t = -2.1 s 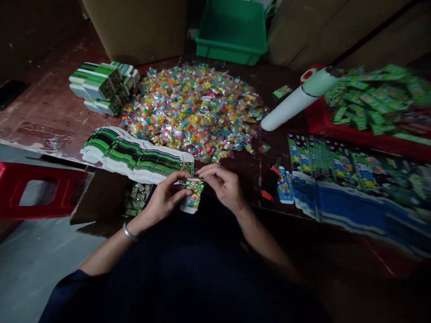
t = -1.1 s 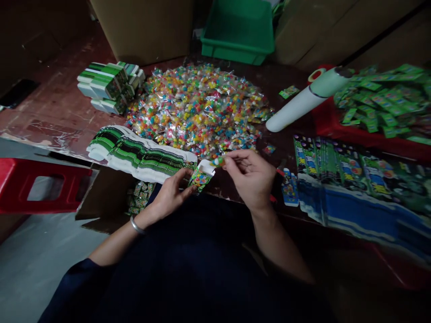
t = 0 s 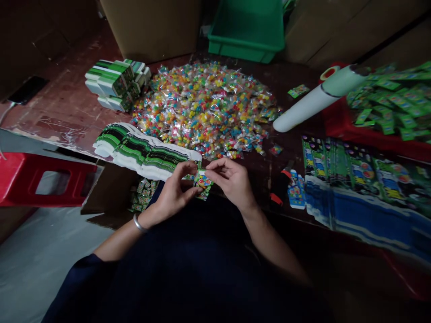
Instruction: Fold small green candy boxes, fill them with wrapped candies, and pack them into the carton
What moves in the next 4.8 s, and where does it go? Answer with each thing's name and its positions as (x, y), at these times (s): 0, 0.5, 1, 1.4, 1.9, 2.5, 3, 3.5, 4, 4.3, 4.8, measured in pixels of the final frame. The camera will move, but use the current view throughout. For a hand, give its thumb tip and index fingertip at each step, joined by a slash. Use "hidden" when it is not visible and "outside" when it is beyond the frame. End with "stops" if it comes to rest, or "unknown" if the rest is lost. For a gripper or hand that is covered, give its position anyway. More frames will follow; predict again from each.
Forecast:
small green candy box: (203, 185) (196, 193) hidden hidden hidden hidden hidden hidden hidden hidden hidden
small green candy box: (195, 167) (195, 167) (194, 171) (196, 174) (197, 191) (202, 178) (203, 188) (204, 187) (200, 196) (171, 178) (189, 182)
left hand: (204, 188)/(196, 169) (196, 195)/(197, 180) (162, 190)/(161, 182) (194, 165)/(199, 171) (204, 198)/(207, 186) (201, 178)/(191, 157) (207, 188)/(198, 173) (203, 189)/(197, 173) (201, 192)/(197, 183) (173, 181)/(163, 163) (192, 190)/(190, 181)
right hand: (205, 170)/(210, 171) (207, 179)/(203, 183) (196, 187)/(193, 181) (202, 198)/(195, 193) (200, 199)/(208, 190) (205, 175)/(209, 161) (209, 173)/(214, 173) (205, 171)/(210, 175) (214, 178)/(209, 180) (222, 166)/(221, 166) (223, 163)/(222, 153)

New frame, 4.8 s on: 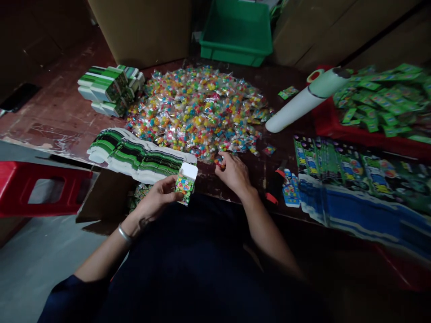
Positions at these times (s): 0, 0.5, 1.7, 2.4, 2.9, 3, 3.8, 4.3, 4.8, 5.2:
small green candy box: (185, 186) (201, 184) (201, 190) (197, 192) hidden hidden hidden hidden hidden hidden
small green candy box: (189, 170) (189, 170) (189, 170) (189, 170) (189, 172) (189, 171) (190, 197) (193, 177) (196, 191) (194, 190)
wrapped candy packet: (220, 162) (210, 170) hidden hidden hidden hidden hidden hidden hidden hidden
left hand: (188, 193)/(185, 185) (201, 192)/(198, 187) (202, 193)/(192, 174) (196, 195)/(196, 177) (155, 198)/(158, 186) (170, 194)/(169, 192) (198, 204)/(203, 191) (195, 179)/(188, 168) (198, 187)/(194, 177) (196, 188)/(184, 175)
right hand: (219, 165)/(217, 155) (212, 167)/(216, 168) (206, 175)/(211, 169) (206, 177)/(201, 183) (190, 192)/(186, 180) (193, 189)/(189, 185) (192, 204)/(202, 193) (200, 178)/(199, 180) (202, 177)/(201, 178) (195, 177)/(201, 177)

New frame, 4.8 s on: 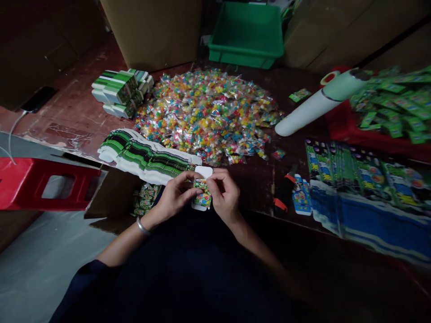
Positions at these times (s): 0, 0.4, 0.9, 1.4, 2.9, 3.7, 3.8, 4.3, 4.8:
small green candy box: (201, 193) (199, 192) (199, 194) (200, 185) (204, 191) (198, 192) (183, 196) hidden hidden
small green candy box: (193, 171) (193, 171) (193, 171) (193, 171) (193, 171) (193, 171) (193, 171) (194, 170) (199, 187)
left hand: (203, 189)/(200, 179) (202, 190)/(190, 177) (201, 190)/(201, 178) (196, 186)/(189, 172) (206, 192)/(198, 179) (195, 192)/(197, 180) (180, 196)/(186, 187) (180, 192)/(177, 194) (197, 181)/(203, 171)
right hand: (208, 180)/(207, 180) (201, 179)/(207, 179) (204, 180)/(205, 186) (231, 164)/(233, 158) (209, 178)/(209, 178) (208, 177)/(202, 180) (200, 185)/(196, 175) (199, 187)/(195, 185) (193, 210)/(200, 175)

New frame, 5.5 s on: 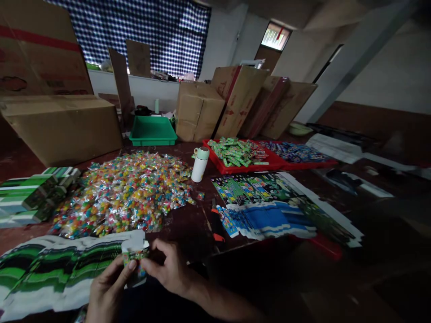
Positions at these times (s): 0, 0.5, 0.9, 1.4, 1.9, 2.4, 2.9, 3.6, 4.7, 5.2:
small green candy box: (136, 263) (144, 262) (142, 274) (138, 271) (135, 274) (136, 257) (127, 261) (140, 255) (134, 268) (133, 276)
wrapped candy packet: hidden hidden hidden hidden hidden hidden (169, 223) (148, 244) hidden hidden
left hand: (135, 260)/(134, 259) (146, 264)/(134, 241) (142, 267)/(134, 254) (143, 276)/(137, 249) (139, 271)/(134, 258) (138, 272)/(138, 251) (131, 271)/(131, 256) (141, 267)/(139, 257) (144, 269)/(136, 252) (141, 275)/(141, 255)
right hand: (138, 265)/(144, 259) (146, 254)/(146, 239) (144, 250)/(150, 244) (141, 249)/(148, 251) (158, 236)/(156, 231) (176, 200)/(178, 193) (172, 223)/(168, 218) (154, 241)/(142, 241) (138, 253)/(145, 249) (140, 249)/(144, 259)

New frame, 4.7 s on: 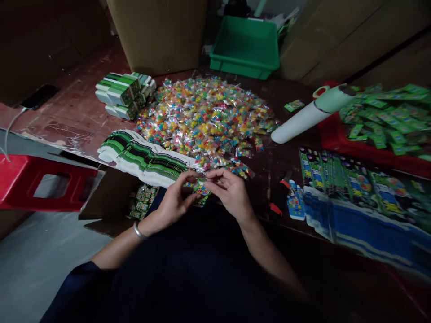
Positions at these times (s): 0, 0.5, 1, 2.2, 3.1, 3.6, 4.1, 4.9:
small green candy box: (195, 171) (195, 171) (191, 180) (197, 187) (198, 193) (200, 195) (197, 202) (194, 179)
right hand: (203, 181)/(208, 181) (205, 179)/(205, 187) (188, 197)/(188, 184) (205, 189)/(210, 183) (207, 180)/(208, 178) (201, 179)/(207, 185) (216, 184)/(212, 185) (229, 167)/(228, 172)

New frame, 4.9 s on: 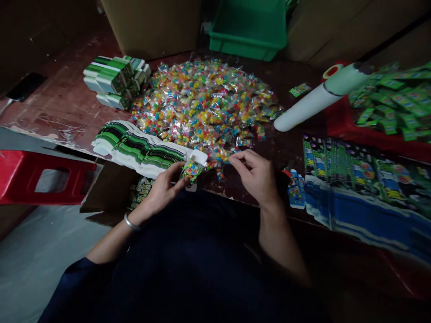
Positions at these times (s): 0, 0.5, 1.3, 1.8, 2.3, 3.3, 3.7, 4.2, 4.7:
small green candy box: (192, 170) (199, 176) (202, 184) (200, 183) hidden hidden hidden hidden hidden
small green candy box: hidden hidden hidden hidden (190, 173) (195, 187) (199, 176) (200, 184) (196, 185)
left hand: (191, 179)/(190, 167) (196, 183)/(197, 169) (204, 188)/(191, 169) (199, 187)/(199, 165) (143, 186)/(150, 174) (200, 195)/(205, 187) (198, 174)/(193, 169) (203, 186)/(201, 170) (196, 180)/(188, 169)
right hand: (228, 158)/(227, 162) (207, 165)/(200, 162) (209, 170)/(211, 169) (205, 167)/(208, 175) (191, 190)/(190, 179) (195, 201)/(204, 192) (203, 173)/(206, 184) (205, 170)/(203, 168) (199, 175)/(203, 173)

